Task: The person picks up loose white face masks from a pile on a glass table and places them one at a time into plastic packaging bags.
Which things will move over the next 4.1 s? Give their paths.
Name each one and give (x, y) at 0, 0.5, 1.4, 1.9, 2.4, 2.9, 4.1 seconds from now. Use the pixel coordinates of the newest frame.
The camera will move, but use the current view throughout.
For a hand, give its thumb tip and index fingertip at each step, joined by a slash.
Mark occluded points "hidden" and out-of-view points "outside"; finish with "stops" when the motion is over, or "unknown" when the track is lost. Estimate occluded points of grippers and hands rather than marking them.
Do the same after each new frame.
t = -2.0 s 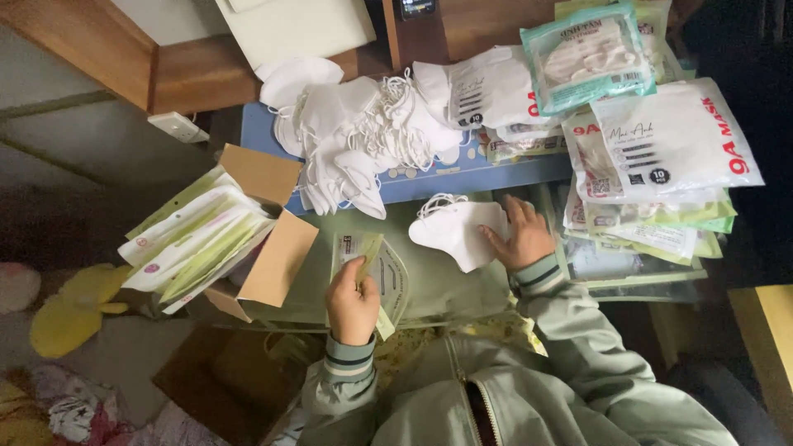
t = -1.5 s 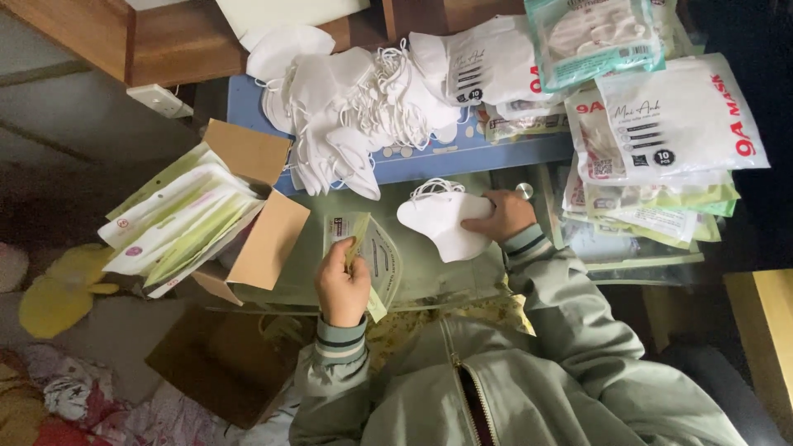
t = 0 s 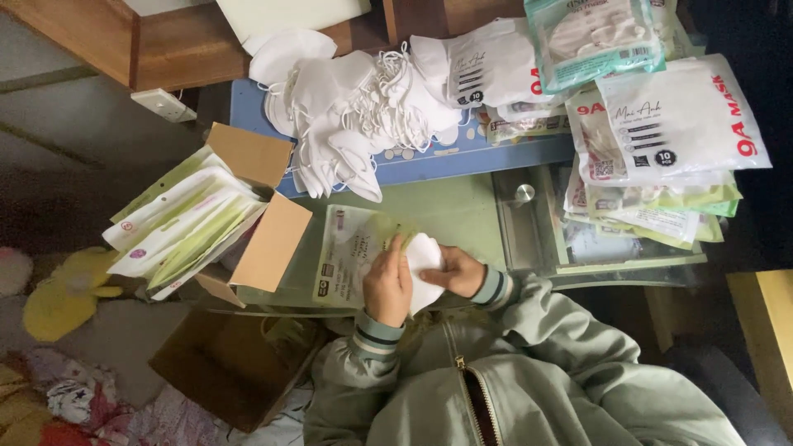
green and white plastic mask bag: (359, 258) (382, 256) (417, 284) (416, 269) (398, 257) (593, 72) (654, 64)
left hand: (402, 255)/(398, 237) (442, 269)/(442, 247) (399, 265)/(403, 264) (396, 261)/(403, 249) (345, 246)/(362, 251) (339, 248)/(336, 232) (272, 268)/(273, 259)
right hand: (418, 279)/(408, 263) (417, 269)/(412, 259) (419, 274)/(413, 264) (444, 235)/(457, 252) (438, 279)/(419, 246) (628, 112)/(635, 114) (383, 191)/(376, 165)

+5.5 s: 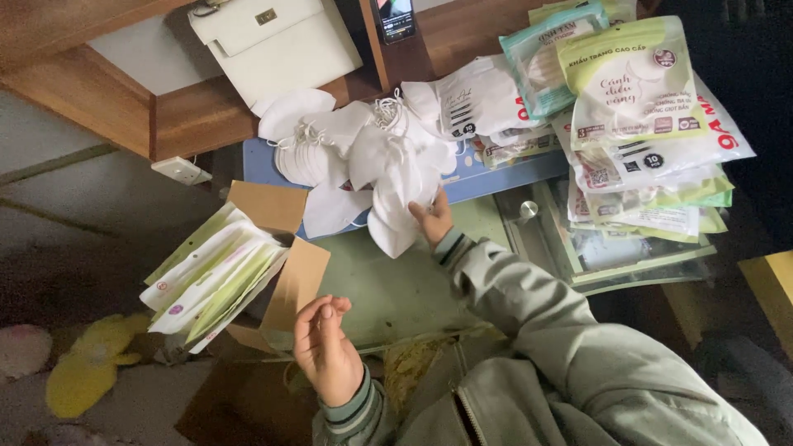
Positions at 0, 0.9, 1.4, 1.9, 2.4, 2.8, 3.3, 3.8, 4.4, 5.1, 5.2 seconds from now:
bunch of folded white face masks: hidden hidden (411, 244) (408, 251) (408, 251) (408, 251) (408, 251) (408, 251) (399, 273) stops
white face mask: (370, 155) (370, 156) (401, 195) (407, 199) (409, 198) (407, 198) (407, 189) (376, 86) hidden hidden hidden
left hand: (327, 311)/(329, 301) (331, 315)/(335, 304) (329, 309)/(332, 301) (350, 304)/(349, 293) (344, 307)/(344, 296) (330, 316)/(330, 304) (329, 316)/(328, 304) (328, 317)/(327, 305) (382, 282)/(344, 261) (377, 280)/(379, 266) (372, 281)/(370, 266)
right hand: (411, 202)/(431, 177) (397, 184)/(387, 139) (429, 213)/(433, 193) (415, 238)/(419, 212) (426, 205)/(420, 203) (408, 230)/(416, 216) (407, 187)/(412, 190) (389, 220)/(381, 210) (408, 250)/(409, 252) (410, 226)/(408, 215) (414, 208)/(406, 201)

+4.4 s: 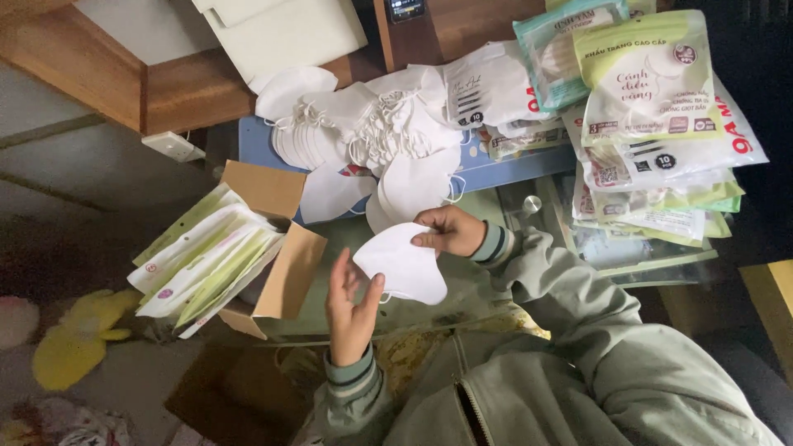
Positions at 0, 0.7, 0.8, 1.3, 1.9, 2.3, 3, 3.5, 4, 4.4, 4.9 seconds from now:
bunch of folded white face masks: (401, 263) (402, 269) (396, 267) (392, 268) (391, 268) (394, 276) (387, 268) (388, 269) (385, 267) stops
white face mask: (419, 185) (419, 185) (419, 185) (410, 190) (437, 206) (399, 234) (383, 262) (386, 267) hidden hidden hidden
white face mask: hidden hidden hidden hidden (411, 203) (411, 203) (411, 203) (411, 203) (407, 205) (410, 198) (382, 268)
left hand: (384, 272)/(345, 248) (377, 268)/(379, 254) (371, 269)/(370, 254) (373, 268)/(372, 255) (369, 265)/(367, 255) (354, 263)/(365, 253) (362, 263)/(361, 253) (365, 268)/(362, 254) (361, 268)/(359, 254) (360, 266)/(356, 254) (355, 262)/(364, 257)
right hand: (411, 240)/(412, 241) (413, 214)/(411, 203) (417, 196)/(409, 188) (426, 191)/(429, 162) (461, 200)/(463, 179) (423, 237)/(428, 228) (410, 270)/(412, 258) (408, 277)/(409, 264) (424, 212)/(431, 172) (438, 190)/(441, 182) (408, 261)/(410, 259)

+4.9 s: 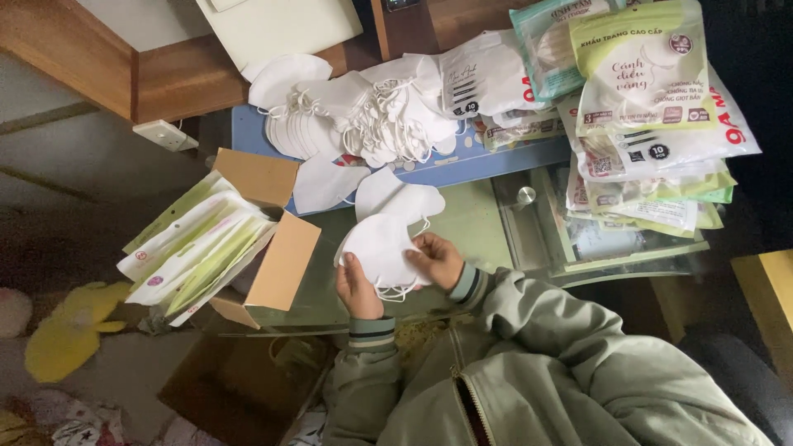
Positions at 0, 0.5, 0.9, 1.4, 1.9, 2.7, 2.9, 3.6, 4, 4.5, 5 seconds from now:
white face mask: (415, 203) (400, 202) (398, 205) (402, 234) (394, 253) hidden hidden hidden hidden hidden hidden
white face mask: (375, 191) (375, 191) (375, 191) (375, 191) (375, 191) (382, 193) (373, 185) (365, 245) hidden hidden hidden
white face mask: (326, 185) (326, 185) (326, 185) (326, 185) (326, 185) (326, 185) (326, 185) (326, 185) (322, 192) (357, 199) (375, 246)
left hand: (353, 251)/(362, 247) (349, 251)/(356, 249) (348, 252)/(355, 248) (349, 250)/(358, 247) (356, 249)/(364, 246) (364, 259)/(360, 250) (360, 258)/(357, 249) (357, 263)/(366, 264) (354, 256)/(363, 259) (352, 258)/(358, 259) (337, 252)/(347, 243)
right hand: (405, 252)/(408, 250) (411, 197)/(411, 168) (404, 194)/(401, 179) (407, 215)/(415, 214) (390, 238)/(394, 235) (416, 197)/(415, 180) (428, 191)/(431, 185) (354, 204)/(347, 185) (354, 200)/(353, 203) (380, 217)/(377, 203) (398, 277)/(385, 270)

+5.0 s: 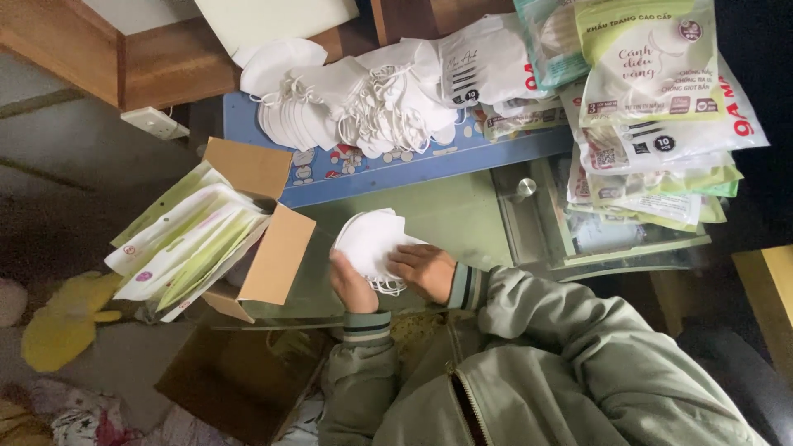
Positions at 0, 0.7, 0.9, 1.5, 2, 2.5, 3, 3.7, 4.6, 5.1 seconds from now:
white face mask: hidden (438, 122) (438, 122) (439, 213) (439, 214) (418, 169) (383, 239) hidden hidden hidden
tangled bunch of white face masks: (392, 113) (392, 113) (392, 113) (398, 149) (395, 148) (395, 148) (395, 148) (386, 137) (416, 154) (416, 154)
white face mask: hidden hidden hidden (335, 84) (335, 84) (335, 84) (335, 84) (335, 84) (335, 88) (377, 148)
left hand: (335, 246)/(346, 237) (347, 242)/(355, 243) stops
right hand: (398, 271)/(385, 264) (448, 141)/(452, 141) (444, 146)/(447, 143) (445, 241)/(456, 236) (445, 197)/(459, 177) (456, 204)/(463, 204) (363, 284)/(359, 275) (422, 152)/(407, 145) (360, 91)/(347, 88) (395, 131)/(395, 107)

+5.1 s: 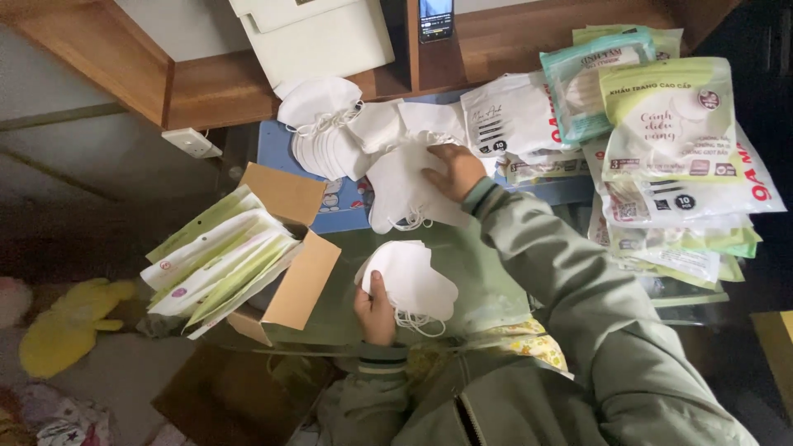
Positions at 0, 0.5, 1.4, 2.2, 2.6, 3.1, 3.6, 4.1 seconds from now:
bunch of folded white face masks: (408, 280) (408, 282) (402, 287) (404, 286) (404, 280) (409, 283) (424, 301) (413, 277)
left hand: (380, 274)/(384, 271) (379, 277)/(386, 274) (371, 282)/(377, 276) (381, 285)/(379, 279) (380, 278)/(382, 274) (381, 277)/(376, 270) (393, 285)/(383, 264) (369, 289)/(391, 284)
right hand: (425, 169)/(427, 148) (416, 173)/(421, 168) (388, 255)/(388, 247) (403, 248)/(398, 248) (417, 238)/(417, 236) (434, 168)/(451, 136) (425, 300)/(418, 272) (417, 306)/(416, 278)

